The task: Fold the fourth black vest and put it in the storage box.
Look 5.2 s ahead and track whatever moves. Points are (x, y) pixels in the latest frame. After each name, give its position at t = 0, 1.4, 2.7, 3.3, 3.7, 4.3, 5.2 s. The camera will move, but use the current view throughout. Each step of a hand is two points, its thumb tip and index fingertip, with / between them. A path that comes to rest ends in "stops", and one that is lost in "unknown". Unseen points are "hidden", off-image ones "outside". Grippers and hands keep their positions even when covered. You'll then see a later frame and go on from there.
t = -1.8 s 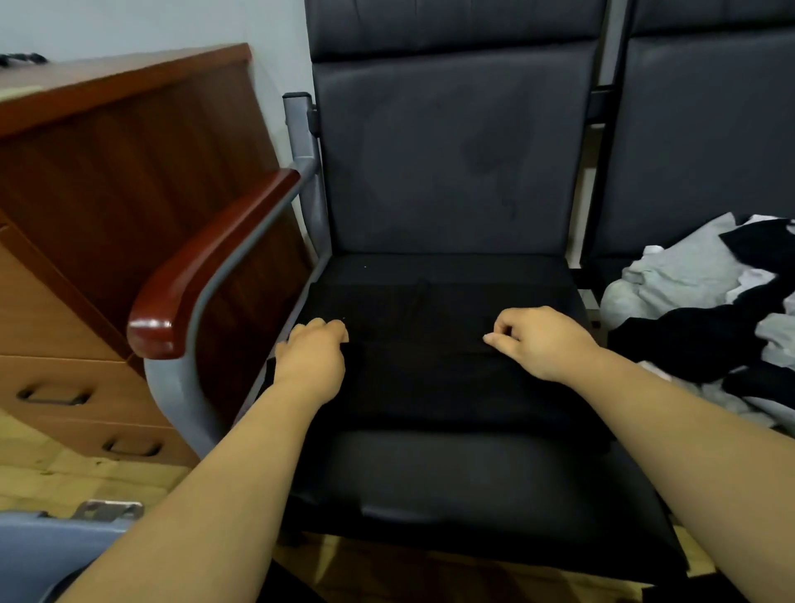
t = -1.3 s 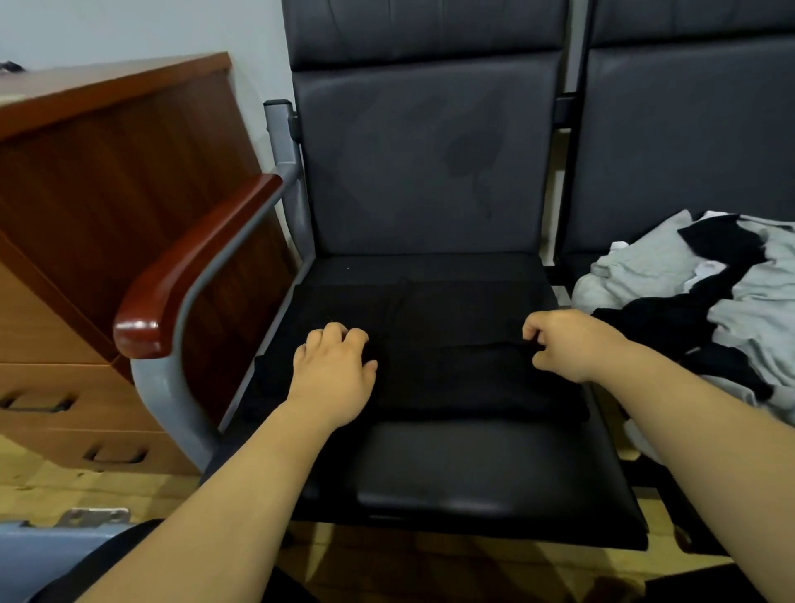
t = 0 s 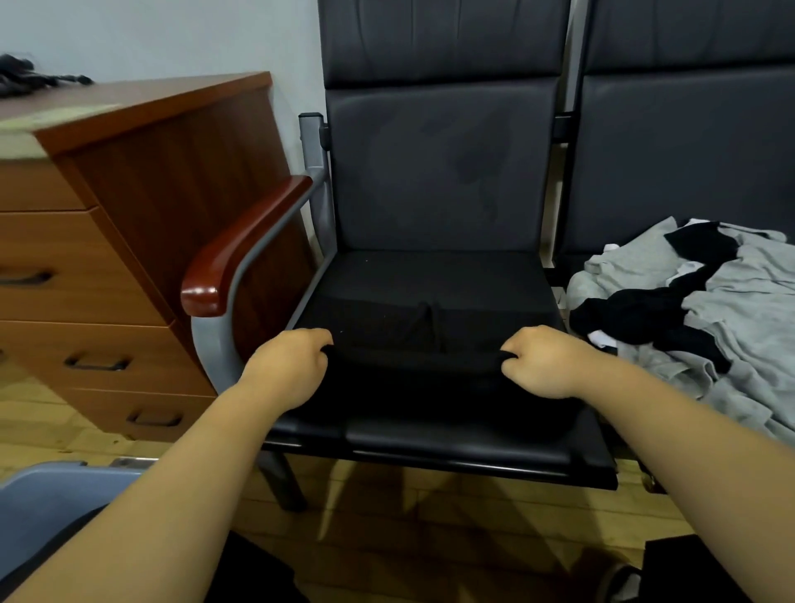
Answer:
black vest: (422, 354) (446, 315) (468, 366) (475, 388) (472, 383) (458, 343) (465, 340)
left hand: (315, 348)/(331, 342) (416, 318)/(408, 310) (449, 408)/(438, 412) (422, 423)/(450, 394) (417, 355)/(432, 359) (427, 293)/(420, 301) (443, 369)/(420, 372)
right hand: (512, 363)/(528, 378) (483, 327)/(484, 323) (505, 480)/(502, 435) (508, 412)/(506, 414) (513, 369)/(476, 357) (483, 303)/(490, 306) (440, 294)/(459, 295)

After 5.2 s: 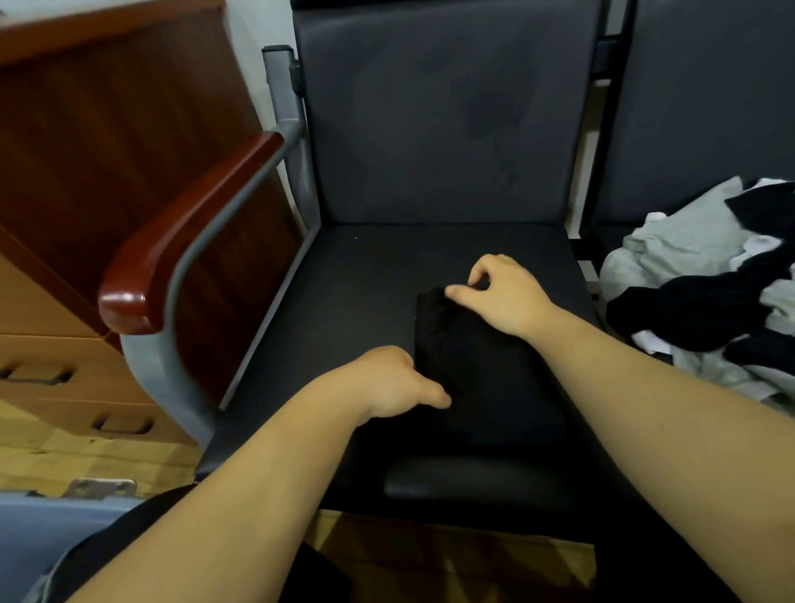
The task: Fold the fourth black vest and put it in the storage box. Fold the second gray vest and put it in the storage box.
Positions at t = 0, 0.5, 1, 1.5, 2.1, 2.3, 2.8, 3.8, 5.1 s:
black vest: (484, 370) (420, 362) outside outside outside outside hidden hidden hidden
gray vest: (780, 311) (780, 311) hidden hidden hidden hidden hidden outside (634, 232)
left hand: (452, 394)/(422, 394) (371, 333)/(344, 332) outside outside outside outside (267, 388)/(252, 339) outside/(791, 311) outside
right hand: (447, 289)/(470, 288) (458, 330)/(470, 309) (158, 322)/(161, 309) outside outside/(12, 535) (11, 558)/(29, 500) (316, 412)/(322, 353) outside outside

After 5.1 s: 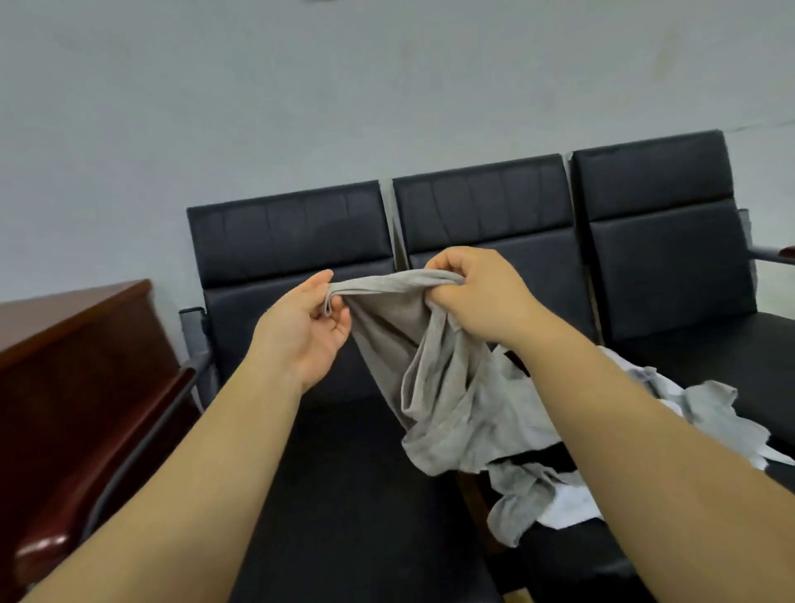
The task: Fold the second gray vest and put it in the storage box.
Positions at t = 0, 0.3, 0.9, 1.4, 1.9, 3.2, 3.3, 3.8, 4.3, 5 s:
gray vest: (453, 385) (351, 469) (367, 564) (359, 563) (358, 568) (325, 514) (324, 496) (304, 397) (298, 415) (283, 365)
left hand: (331, 289)/(334, 275) (227, 348)/(231, 335) (308, 527)/(300, 535) (270, 499)/(270, 484) (263, 531)/(272, 526) (174, 365)/(191, 371) (162, 329)/(177, 339) (119, 197)/(106, 179) (114, 212)/(89, 212) (128, 160)/(142, 148)
right hand: (434, 293)/(423, 288) (328, 366)/(324, 360) (325, 468)/(328, 467) (381, 568)/(401, 554) (383, 482)/(391, 493) (358, 397)/(357, 387) (365, 358)/(356, 352) (322, 156)/(297, 151) (326, 254)/(318, 214) (307, 171)/(283, 161)

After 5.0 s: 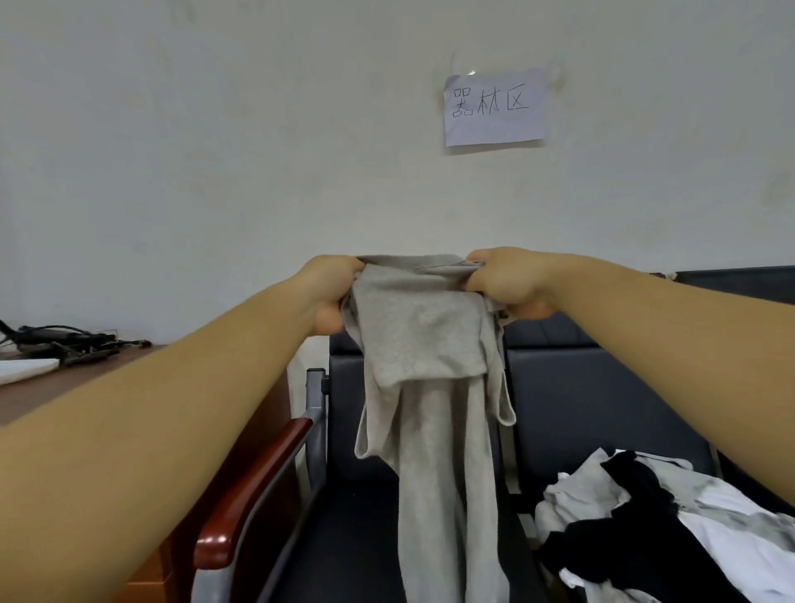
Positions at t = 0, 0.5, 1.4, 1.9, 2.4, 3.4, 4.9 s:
gray vest: (437, 429) (450, 465) (417, 482) (387, 422) (402, 536) outside outside
left hand: (366, 281)/(379, 276) (367, 347)/(370, 344) (339, 390)/(342, 389) (338, 403)/(337, 396) outside outside (368, 518)/(356, 501)
right hand: (472, 295)/(456, 288) (476, 351)/(474, 347) (464, 399)/(454, 389) (439, 401)/(438, 393) outside/(449, 601) outside (433, 519)/(441, 515)

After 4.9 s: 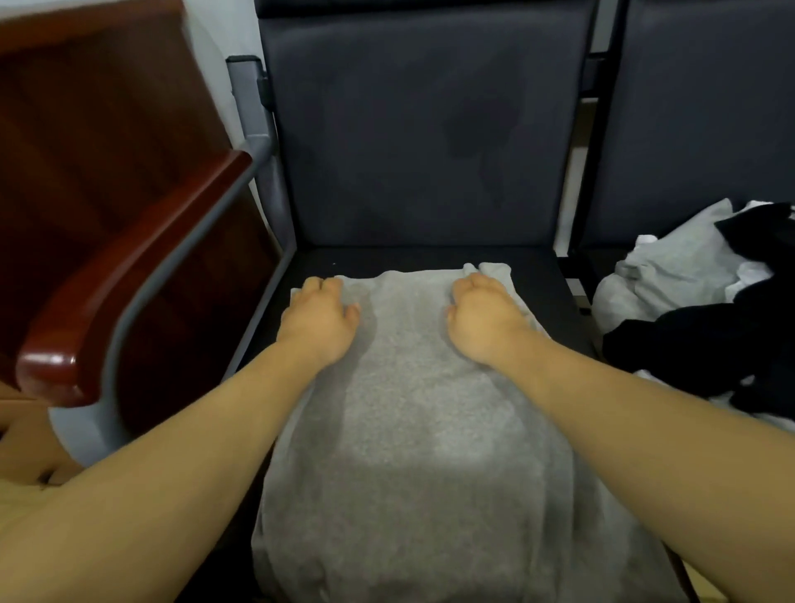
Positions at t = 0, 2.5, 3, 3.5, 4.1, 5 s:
gray vest: (422, 435) (387, 449) (387, 450) (384, 462) (373, 488) (418, 490)
left hand: (353, 303)/(334, 277) (249, 380)/(243, 397) (202, 541)/(211, 508) (124, 545)/(117, 549) (255, 530)/(273, 515) (450, 538)/(433, 501)
right hand: (451, 304)/(461, 295) (298, 264)/(306, 263) (293, 442)/(309, 391) (297, 449)/(312, 395) (449, 551)/(454, 538) outside

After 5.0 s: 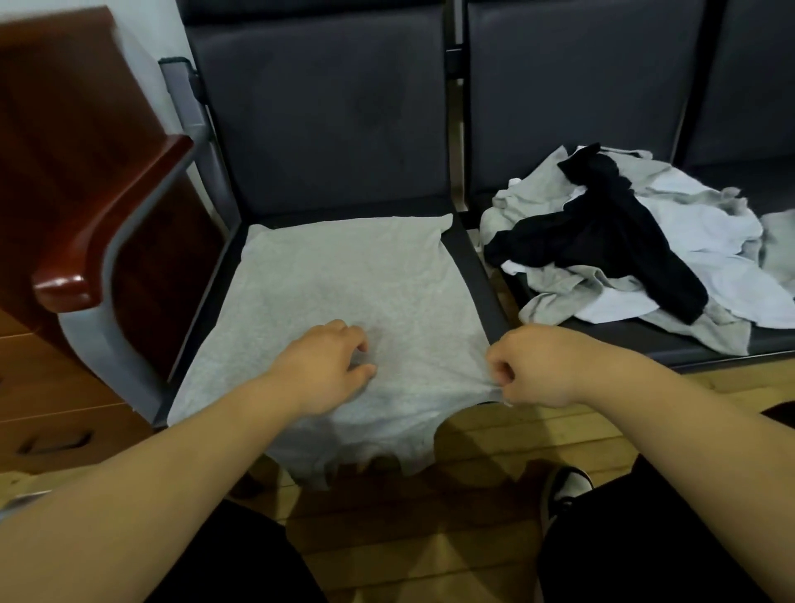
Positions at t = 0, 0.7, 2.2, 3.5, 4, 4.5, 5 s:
gray vest: (348, 329) (364, 324) (342, 327) (334, 370) (348, 299) (354, 292) (362, 294)
left hand: (375, 363)/(364, 350) (385, 280)/(376, 269) (322, 413)/(325, 424) (262, 424)/(300, 422) (271, 259)/(301, 273) (306, 312)/(306, 281) (293, 240)/(288, 229)
right hand: (509, 389)/(517, 386) (444, 264)/(459, 264) (365, 444)/(364, 457) (385, 401)/(357, 442) (406, 256)/(373, 277) (381, 310)/(396, 265) (398, 239)/(411, 226)

